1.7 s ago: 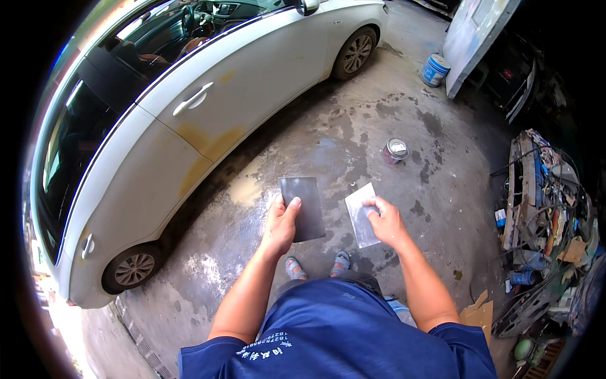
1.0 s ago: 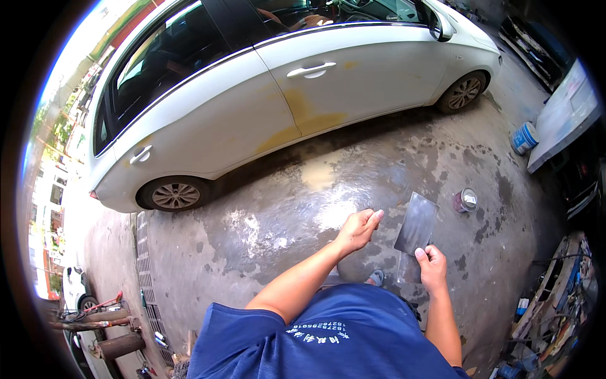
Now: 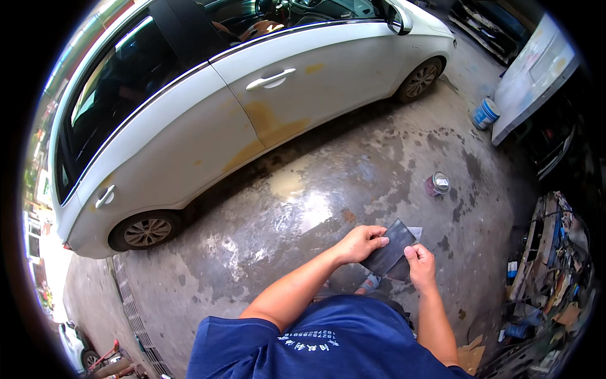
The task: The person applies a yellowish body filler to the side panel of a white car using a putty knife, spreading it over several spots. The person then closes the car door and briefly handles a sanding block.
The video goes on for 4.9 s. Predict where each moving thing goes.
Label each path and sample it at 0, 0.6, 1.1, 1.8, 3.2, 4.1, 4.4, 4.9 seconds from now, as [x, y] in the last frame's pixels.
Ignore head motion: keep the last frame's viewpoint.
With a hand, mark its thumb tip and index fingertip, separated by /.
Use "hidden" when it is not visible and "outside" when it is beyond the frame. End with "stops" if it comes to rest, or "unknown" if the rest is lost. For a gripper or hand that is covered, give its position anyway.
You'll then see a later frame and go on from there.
dark rectangular putty scraper: [389, 246] [433, 224] [473, 216] [457, 163] [488, 155] [486, 181] [487, 178] [477, 175]
shiny metal putty scraper: [404, 258] [452, 272] [479, 257] [491, 176] [498, 177] [503, 171] [497, 179] [495, 174]
left hand: [388, 239]/[392, 236] [436, 205]/[443, 214] [475, 203]/[477, 215] [460, 150]/[460, 163] [488, 156]/[480, 137] [490, 177]/[483, 166] [489, 169]/[477, 158] [478, 175]/[469, 161]
right hand: [407, 247]/[408, 257] [455, 261]/[451, 249] [482, 250]/[476, 240] [491, 176]/[491, 164] [499, 172]/[494, 164] [501, 168]/[500, 162] [497, 174]/[491, 166] [496, 166]/[487, 156]

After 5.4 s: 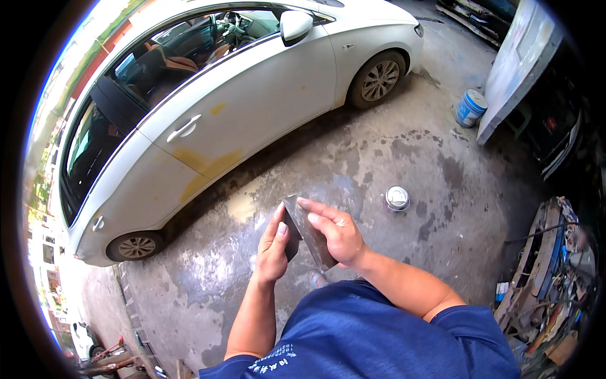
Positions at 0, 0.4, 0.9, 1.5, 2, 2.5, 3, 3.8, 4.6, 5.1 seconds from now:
dark rectangular putty scraper: [291, 235] [279, 233] [279, 237] [280, 240] [289, 240] [274, 214] [290, 225] [293, 249] [293, 251] [288, 235]
shiny metal putty scraper: [310, 233] [311, 232] [315, 214] [315, 208] [328, 190] [330, 216] [327, 235] [328, 216] [312, 228] [326, 219]
left hand: [282, 227]/[285, 205] [265, 222]/[274, 200] [270, 227]/[285, 206] [267, 230]/[290, 212] [277, 237]/[301, 228] [287, 228]/[258, 190] [282, 219]/[283, 207] [289, 240]/[296, 231] [290, 240]/[292, 233] [279, 231]/[279, 226]
right hand: [311, 217]/[298, 203] [315, 224]/[303, 212] [319, 209]/[304, 196] [322, 206]/[305, 194] [328, 182]/[302, 172] [332, 213]/[323, 199] [331, 233]/[319, 219] [326, 219]/[309, 212] [313, 230]/[317, 228] [329, 217]/[329, 203]

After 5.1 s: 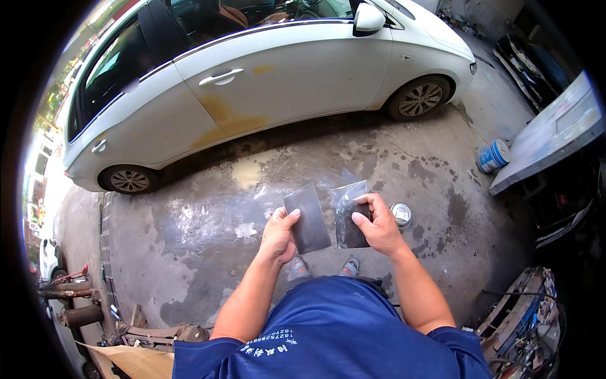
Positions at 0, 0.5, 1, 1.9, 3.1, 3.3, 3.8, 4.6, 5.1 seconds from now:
dark rectangular putty scraper: [307, 218] [325, 226] [318, 221] [312, 215] [316, 219] [304, 215] [312, 248] [300, 256] [292, 252]
shiny metal putty scraper: [351, 214] [349, 211] [344, 209] [334, 223] [366, 201] [364, 224] [352, 250] [344, 246] [337, 248]
left hand: [299, 211]/[300, 206] [325, 219]/[317, 207] [320, 213]/[313, 200] [314, 213]/[309, 207] [318, 213]/[318, 201] [301, 197]/[309, 202] [334, 228]/[334, 218] [322, 237]/[322, 241] [307, 224]/[311, 230]
right hand: [355, 213]/[358, 200] [346, 222]/[349, 198] [342, 224]/[337, 203] [339, 241]/[336, 218] [367, 195]/[372, 198] [363, 216]/[369, 213] [340, 245]/[349, 235] [342, 241]/[352, 239] [339, 239]/[347, 240]

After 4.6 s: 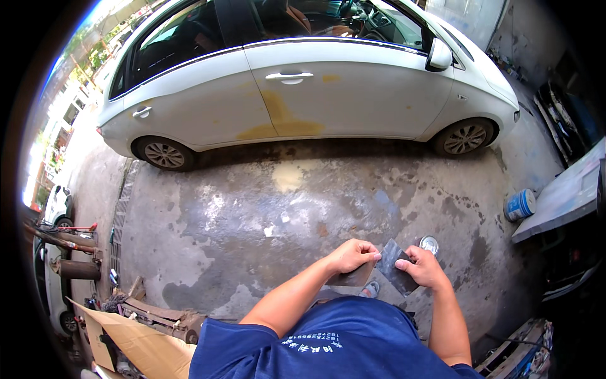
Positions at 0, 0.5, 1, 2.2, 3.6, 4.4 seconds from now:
dark rectangular putty scraper: [353, 270] [347, 265] [376, 278] [414, 288] [438, 250] [443, 241]
shiny metal putty scraper: [398, 267] [389, 268] [410, 266] [435, 270] [452, 263] [460, 266]
left hand: [380, 256]/[377, 259] [368, 241]/[369, 247] [391, 261]/[394, 262] [426, 266]/[422, 271] [443, 246]/[440, 236] [446, 235]/[441, 225]
right hand: [398, 263]/[405, 262] [394, 260]/[399, 263] [434, 253]/[437, 257] [432, 286]/[448, 255] [451, 264]/[454, 245] [458, 261]/[463, 239]

